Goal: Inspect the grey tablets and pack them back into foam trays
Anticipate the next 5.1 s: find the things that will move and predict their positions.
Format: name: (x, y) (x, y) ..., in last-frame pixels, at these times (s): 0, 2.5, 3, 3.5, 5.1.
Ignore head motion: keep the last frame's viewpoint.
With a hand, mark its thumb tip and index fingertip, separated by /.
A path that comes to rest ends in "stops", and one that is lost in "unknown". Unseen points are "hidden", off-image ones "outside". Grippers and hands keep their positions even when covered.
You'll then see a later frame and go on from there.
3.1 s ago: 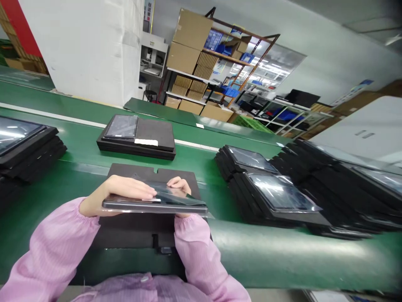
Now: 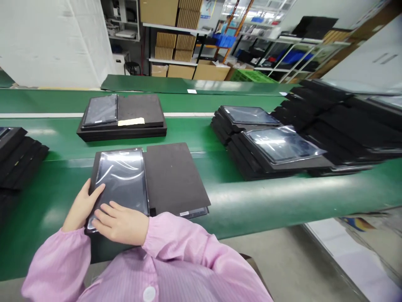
left hand: (105, 183)/(101, 178) (109, 213)/(101, 202) (105, 224)/(97, 210) (105, 224)/(96, 210) (164, 216)/(154, 186)
right hand: (100, 227)/(96, 221) (166, 140)/(168, 141) (114, 184)/(118, 188) (89, 173)/(92, 183) (167, 154)/(166, 145)

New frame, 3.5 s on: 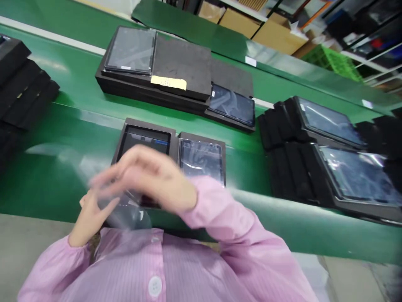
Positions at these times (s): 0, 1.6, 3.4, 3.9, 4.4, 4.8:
grey tablet with clear film: (142, 159) (142, 159) (142, 166) (141, 168) (172, 150) (212, 180)
grey tablet with clear film: (201, 164) (201, 164) hidden hidden (160, 129) (175, 148)
left hand: (116, 195)/(107, 177) (179, 207)/(178, 174) (124, 136)/(121, 132) (140, 136)/(131, 126) unknown
right hand: (124, 166)/(123, 178) (227, 150)/(226, 134) (160, 168)/(171, 174) (159, 170)/(171, 177) (179, 173)/(181, 169) (204, 203)/(201, 165)

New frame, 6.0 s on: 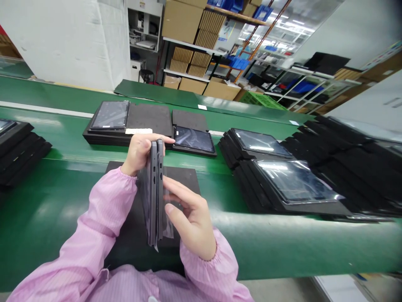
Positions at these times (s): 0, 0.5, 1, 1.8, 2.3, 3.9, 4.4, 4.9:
grey tablet with clear film: (152, 193) (155, 198) (154, 208) (157, 193) (159, 185) (141, 177) (145, 176) (155, 192)
grey tablet with clear film: (160, 193) (163, 198) (162, 208) (164, 194) (164, 187) (146, 177) (150, 175) (161, 191)
left hand: (145, 137)/(173, 143) (149, 144)/(176, 145) (150, 157)/(181, 157) unknown
right hand: (165, 205)/(157, 178) (163, 210)/(157, 183) (161, 218)/(157, 198) unknown

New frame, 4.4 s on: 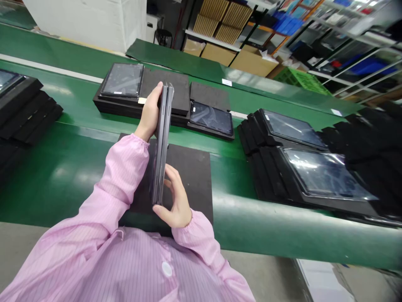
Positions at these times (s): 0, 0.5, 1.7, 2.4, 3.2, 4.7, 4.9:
grey tablet with clear film: (160, 147) (172, 163) (164, 169) (166, 174) (164, 171) (153, 142) (154, 141)
grey tablet with clear film: (165, 147) (179, 164) (172, 169) (176, 174) (182, 171) (161, 142) (160, 141)
right hand: (151, 207)/(162, 166) (159, 161)/(180, 129) (157, 233)/(167, 147) (172, 200)/(172, 152) (175, 188)/(178, 149) (156, 198)/(155, 150) (156, 195)/(153, 153)

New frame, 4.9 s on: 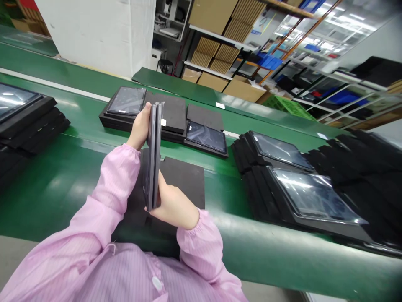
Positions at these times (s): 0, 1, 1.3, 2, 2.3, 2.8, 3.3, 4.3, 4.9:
grey tablet with clear film: (151, 156) (156, 159) (157, 164) (164, 162) (167, 160) (167, 157) (164, 163) (164, 159) (158, 174)
grey tablet with clear film: (157, 156) (163, 159) (164, 165) (177, 161) (182, 159) (181, 154) (173, 165) (173, 160) (166, 175)
right hand: (150, 208)/(150, 167) (163, 194)/(158, 161) (161, 168)/(166, 139) (179, 135)/(178, 123) (186, 139)/(181, 125) (179, 165)/(168, 155) (172, 168)/(173, 145) (162, 190)/(165, 160) (176, 140)/(175, 122)

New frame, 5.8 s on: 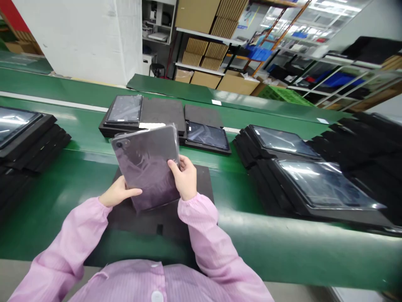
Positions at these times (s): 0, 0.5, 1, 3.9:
grey tablet with clear film: (148, 168) (153, 176) (155, 173) (153, 176)
left hand: (142, 190)/(142, 176) (145, 192)/(146, 181) (143, 193)/(144, 183) (131, 205)/(135, 193)
right hand: (169, 160)/(173, 157) (172, 183)/(171, 187) (120, 246)/(126, 246) (95, 262)/(101, 264)

